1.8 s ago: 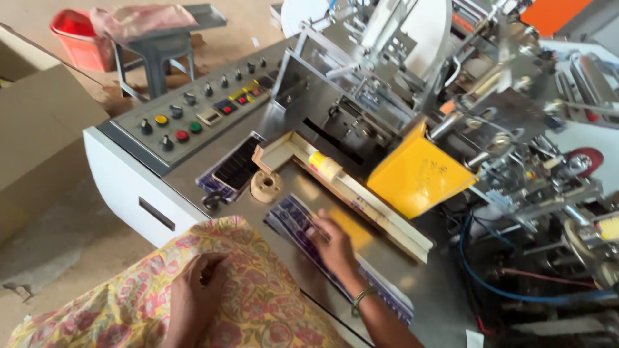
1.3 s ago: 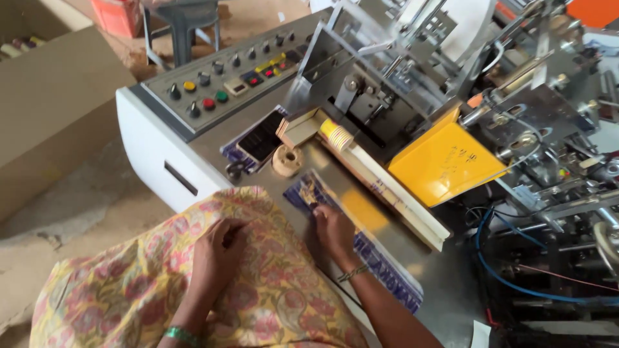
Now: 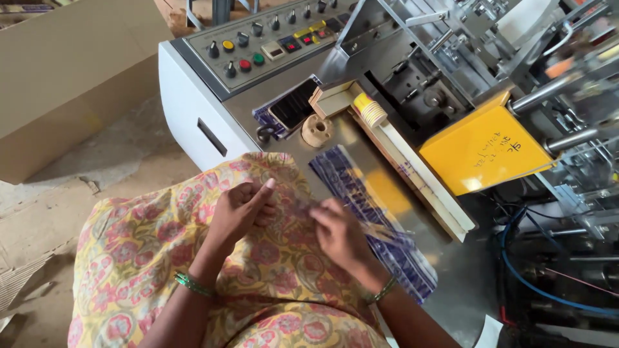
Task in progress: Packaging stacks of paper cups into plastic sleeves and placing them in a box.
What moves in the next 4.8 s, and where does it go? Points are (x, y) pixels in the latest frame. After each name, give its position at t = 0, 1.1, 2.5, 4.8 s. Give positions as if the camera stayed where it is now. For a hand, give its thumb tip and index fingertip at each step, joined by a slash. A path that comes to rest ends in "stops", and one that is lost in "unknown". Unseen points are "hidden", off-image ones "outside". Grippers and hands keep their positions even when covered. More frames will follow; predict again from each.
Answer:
clear plastic sleeve with purple print: (353, 224) (347, 233) (338, 234) hidden
left hand: (269, 184)/(269, 201) (301, 212)/(304, 201) (279, 193)/(279, 192) unknown
right hand: (315, 217)/(312, 206) (316, 208)/(314, 212) (289, 209)/(294, 221) outside

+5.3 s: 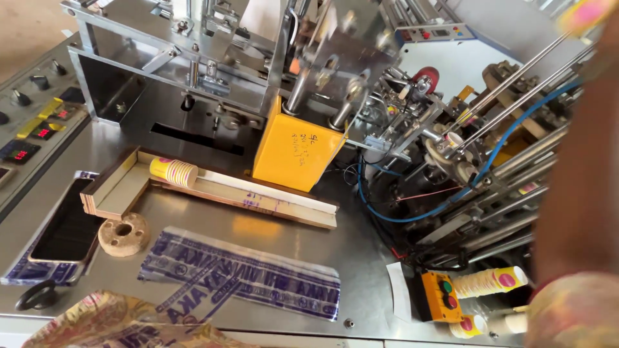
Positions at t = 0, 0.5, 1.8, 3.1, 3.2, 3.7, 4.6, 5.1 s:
clear plastic sleeve with purple print: hidden (146, 324) (132, 321) (122, 325) (120, 328) (119, 325) stops
short stack of yellow paper cups: (585, 15) (273, 179) hidden hidden hidden hidden hidden hidden
L-shaped wooden tray: (221, 193) (221, 193) (221, 193) (221, 193) (221, 193) (221, 193) (221, 193) (207, 196)
round wooden disc with holes: (124, 235) (124, 235) (124, 235) (124, 235) (124, 235) (124, 235) (116, 229) (114, 222)
right hand: (531, 77)/(609, 54) (268, 177)/(298, 169) (212, 173)/(215, 171) (133, 243)/(75, 212) (132, 243)/(79, 212) (115, 202)/(86, 212) (134, 209)/(125, 214) (123, 223)/(120, 205)

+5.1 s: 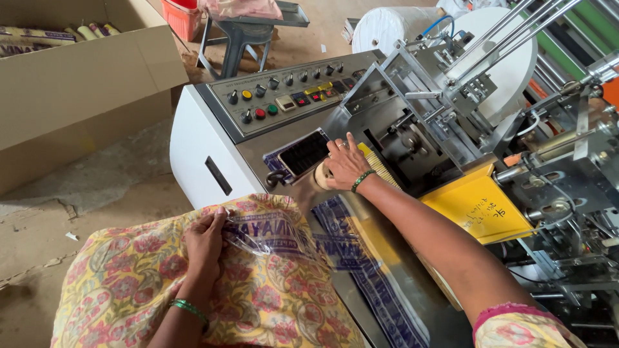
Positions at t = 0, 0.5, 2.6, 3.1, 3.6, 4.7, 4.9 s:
clear plastic sleeve with purple print: (292, 242) (292, 240) hidden hidden (293, 243) (305, 241) (304, 242)
short stack of yellow paper cups: hidden hidden outside (573, 281) (465, 241) hidden hidden
L-shaped wooden tray: (395, 208) (408, 212) (421, 227) stops
round wooden disc with holes: (323, 175) (326, 173) (347, 181) stops
right hand: (328, 180)/(334, 167) (326, 191)/(330, 182) outside unknown

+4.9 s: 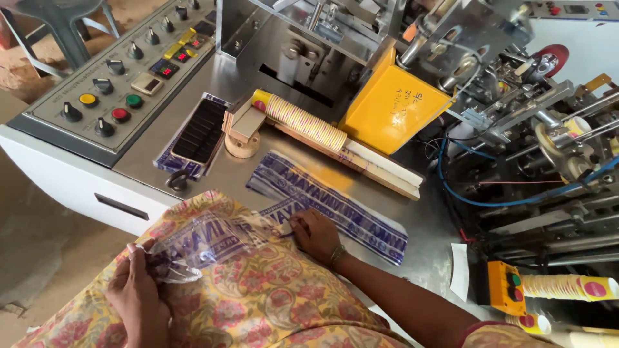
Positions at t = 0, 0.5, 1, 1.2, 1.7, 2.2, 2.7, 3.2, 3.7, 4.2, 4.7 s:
clear plastic sleeve with purple print: (227, 238) (230, 239) (246, 231) (254, 229) (267, 224) (267, 226) (268, 222) (268, 228) (270, 226) (265, 223) (265, 221)
left hand: (132, 247)/(150, 243) (130, 253)/(149, 247) (138, 252)/(153, 249) (148, 249)/(159, 249) (190, 247)/(170, 233) (169, 262)/(176, 246) (198, 273)/(168, 237) (176, 291)/(176, 250) (178, 260)/(185, 258) (171, 258)/(172, 258) (175, 267)/(175, 254)
right hand: (293, 224)/(295, 218) (302, 212)/(312, 201) (333, 200)/(338, 201) (341, 194)/(346, 195) (343, 196)/(345, 199) (348, 193)/(350, 195) stops

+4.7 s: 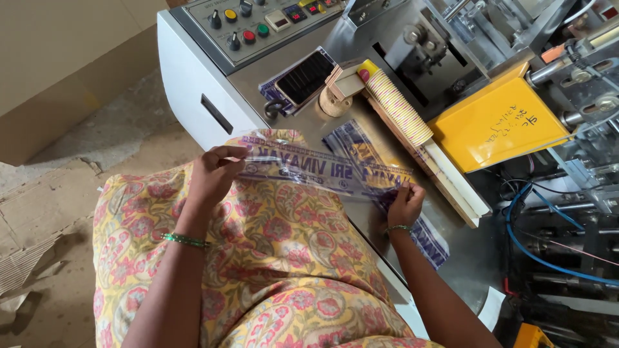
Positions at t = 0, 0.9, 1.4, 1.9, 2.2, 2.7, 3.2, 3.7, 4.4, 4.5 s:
left hand: (242, 163)/(245, 153) (240, 144)/(241, 149) (243, 148)/(242, 147) (246, 144)/(243, 157) (239, 144)/(235, 150) (235, 142)/(226, 154) (245, 148)/(243, 152) (245, 147)/(245, 156) (248, 149)/(246, 148) (248, 149)/(247, 148)

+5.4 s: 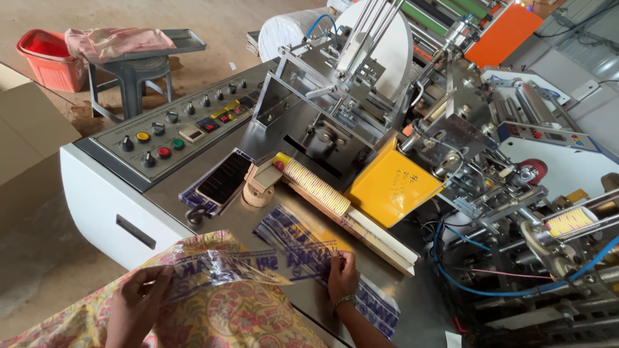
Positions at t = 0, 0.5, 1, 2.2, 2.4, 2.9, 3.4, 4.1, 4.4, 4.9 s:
clear plastic sleeve with purple print: (251, 268) (239, 271) hidden (232, 270) (234, 268) (235, 268) (236, 268) (239, 273) (237, 270) (218, 258)
long stack of yellow paper cups: (311, 184) (311, 184) (311, 184) (311, 184) (311, 184) (311, 184) (311, 184) (305, 200) (286, 211) (271, 299)
short stack of yellow paper cups: (571, 222) (571, 222) (587, 226) (352, 224) (350, 227) (361, 227) (370, 229) (367, 233) stops
left hand: (166, 273)/(164, 272) (151, 294)/(154, 273) unknown
right hand: (336, 252)/(338, 256) (485, 218)/(502, 217) (562, 219)/outside (365, 233)/(357, 233) (362, 232)/(361, 232) (350, 232)/(360, 217) (356, 223)/(361, 213) (319, 180)/(295, 184) (287, 180)/(268, 182) (267, 260)/(239, 231)

